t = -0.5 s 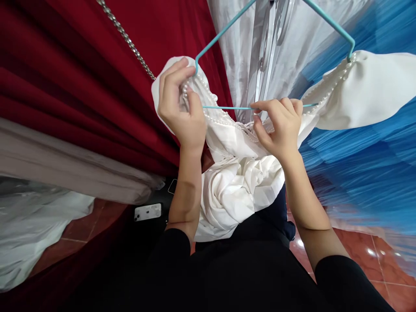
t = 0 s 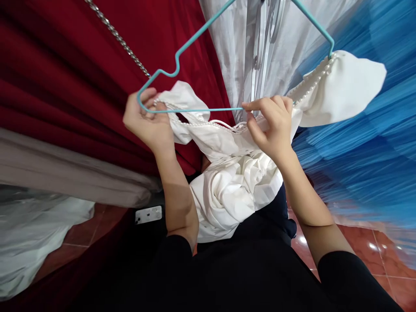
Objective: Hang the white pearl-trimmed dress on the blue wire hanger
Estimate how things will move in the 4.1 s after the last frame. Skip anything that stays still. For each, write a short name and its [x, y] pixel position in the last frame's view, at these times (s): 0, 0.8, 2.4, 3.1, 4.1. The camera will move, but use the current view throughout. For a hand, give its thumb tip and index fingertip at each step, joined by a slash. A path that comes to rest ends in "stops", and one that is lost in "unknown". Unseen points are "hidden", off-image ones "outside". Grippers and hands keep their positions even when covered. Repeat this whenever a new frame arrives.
light blue wire hanger: [257, 62] [261, 61] [252, 59] [267, 57] [274, 59]
left hand: [158, 91]/[155, 92] [236, 110]/[242, 106] [230, 113]/[243, 111] [237, 114]/[248, 110] [153, 82]/[156, 74]
right hand: [252, 116]/[242, 111] [252, 121]/[243, 111] [356, 83]/[362, 79] [271, 108]/[271, 107] [275, 109]/[272, 107]

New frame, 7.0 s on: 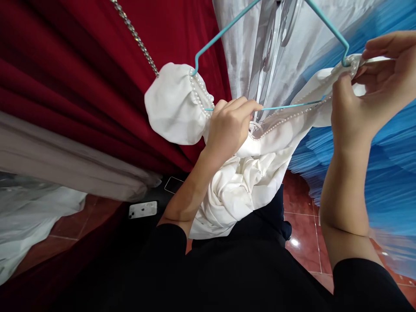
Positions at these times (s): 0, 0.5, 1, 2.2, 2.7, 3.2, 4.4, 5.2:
white pearl-trimmed dress: [248, 165] [245, 166] [238, 163] [242, 165] [245, 163] [244, 163] [236, 167] [239, 169]
light blue wire hanger: [274, 62] [274, 60] [277, 59] [277, 59] [273, 57] [266, 56] [281, 56] [286, 57]
left hand: [244, 113]/[261, 113] [242, 110]/[254, 104] [173, 77]/[179, 61] [239, 111]/[247, 109] [243, 109]/[247, 111] [238, 108]/[241, 110] [168, 112]/[170, 116] [206, 58]/[218, 50]
right hand: [344, 79]/[364, 49] [255, 113]/[252, 99] [264, 115]/[253, 105] [271, 121]/[263, 104] [360, 75]/[366, 49] unknown

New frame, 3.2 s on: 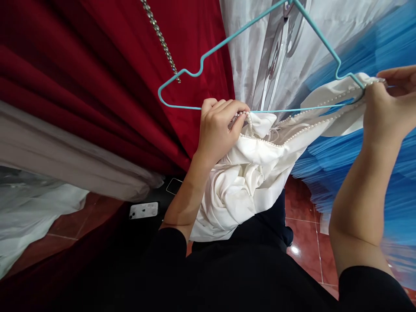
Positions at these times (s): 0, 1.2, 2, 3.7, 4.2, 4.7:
white pearl-trimmed dress: [248, 166] [240, 170] [243, 172] [252, 169] stops
light blue wire hanger: [273, 66] [287, 66] [292, 67] [285, 67] stops
left hand: [244, 113]/[247, 115] [177, 115]/[178, 119] [218, 66]/[229, 59] [255, 118]/[271, 123] stops

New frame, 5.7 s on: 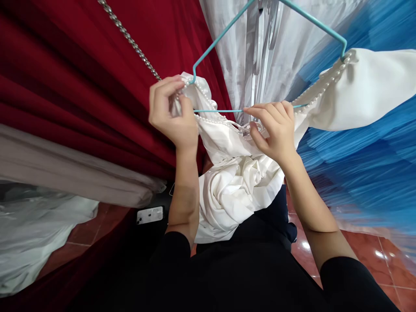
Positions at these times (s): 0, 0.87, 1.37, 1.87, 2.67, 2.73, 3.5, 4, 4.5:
white pearl-trimmed dress: [239, 166] [238, 174] [243, 169] [244, 164] [244, 168] [243, 167] [228, 172] [230, 171] [234, 173]
light blue wire hanger: [270, 64] [257, 65] [264, 63] [256, 60] [270, 59] [264, 59] [272, 61] [267, 64] [276, 62]
left hand: [174, 88]/[179, 83] [238, 130]/[241, 134] [238, 117]/[244, 114] [230, 113]/[236, 113] [237, 113]/[244, 113] [237, 113]/[244, 112] [161, 107]/[155, 115] [171, 82]/[165, 76] [208, 75]/[201, 72]

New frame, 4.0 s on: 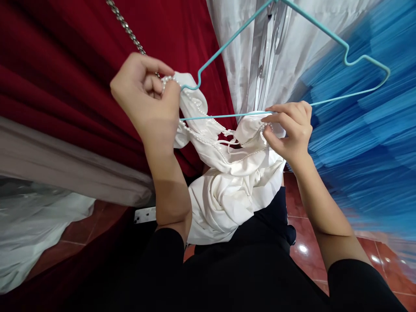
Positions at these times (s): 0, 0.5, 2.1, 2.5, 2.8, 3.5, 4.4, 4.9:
white pearl-trimmed dress: [233, 172] [237, 174] [245, 169] [246, 169] [240, 166] [237, 164] [239, 169] [245, 167]
light blue wire hanger: [274, 68] [282, 66] [271, 67] [271, 65] [269, 65] [269, 65] [267, 67] [265, 65]
left hand: [179, 82]/[174, 75] [217, 76]/[209, 72] [242, 120]/[264, 114] [246, 118]/[264, 112] [213, 104]/[215, 88] [148, 80]/[153, 74] [246, 116]/[252, 113] [244, 115]/[250, 113]
right hand: [265, 125]/[262, 123] [265, 126]/[264, 124] [346, 69]/[339, 54] [265, 118]/[261, 106] [261, 120]/[252, 108] [265, 121]/[251, 107] [265, 128]/[251, 116] [343, 84]/[344, 63]

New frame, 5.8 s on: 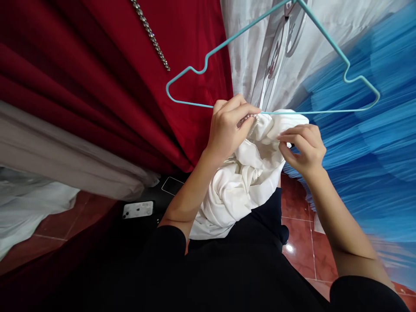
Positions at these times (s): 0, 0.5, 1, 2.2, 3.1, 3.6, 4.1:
white pearl-trimmed dress: [244, 169] [243, 169] [235, 169] [238, 168] [243, 164] hidden hidden
light blue wire hanger: [276, 68] [279, 68] [285, 69] [287, 69] [289, 70] [278, 69] [283, 67]
left hand: [250, 115]/[258, 114] [249, 116]/[260, 114] [174, 110]/[176, 105] [191, 81]/[203, 69] [256, 115]/[270, 119] [250, 116]/[265, 119] [251, 117]/[268, 119]
right hand: [281, 141]/[277, 139] [275, 126]/[273, 119] [283, 124]/[277, 117] [283, 122]/[277, 117] [348, 132]/[365, 130] unknown

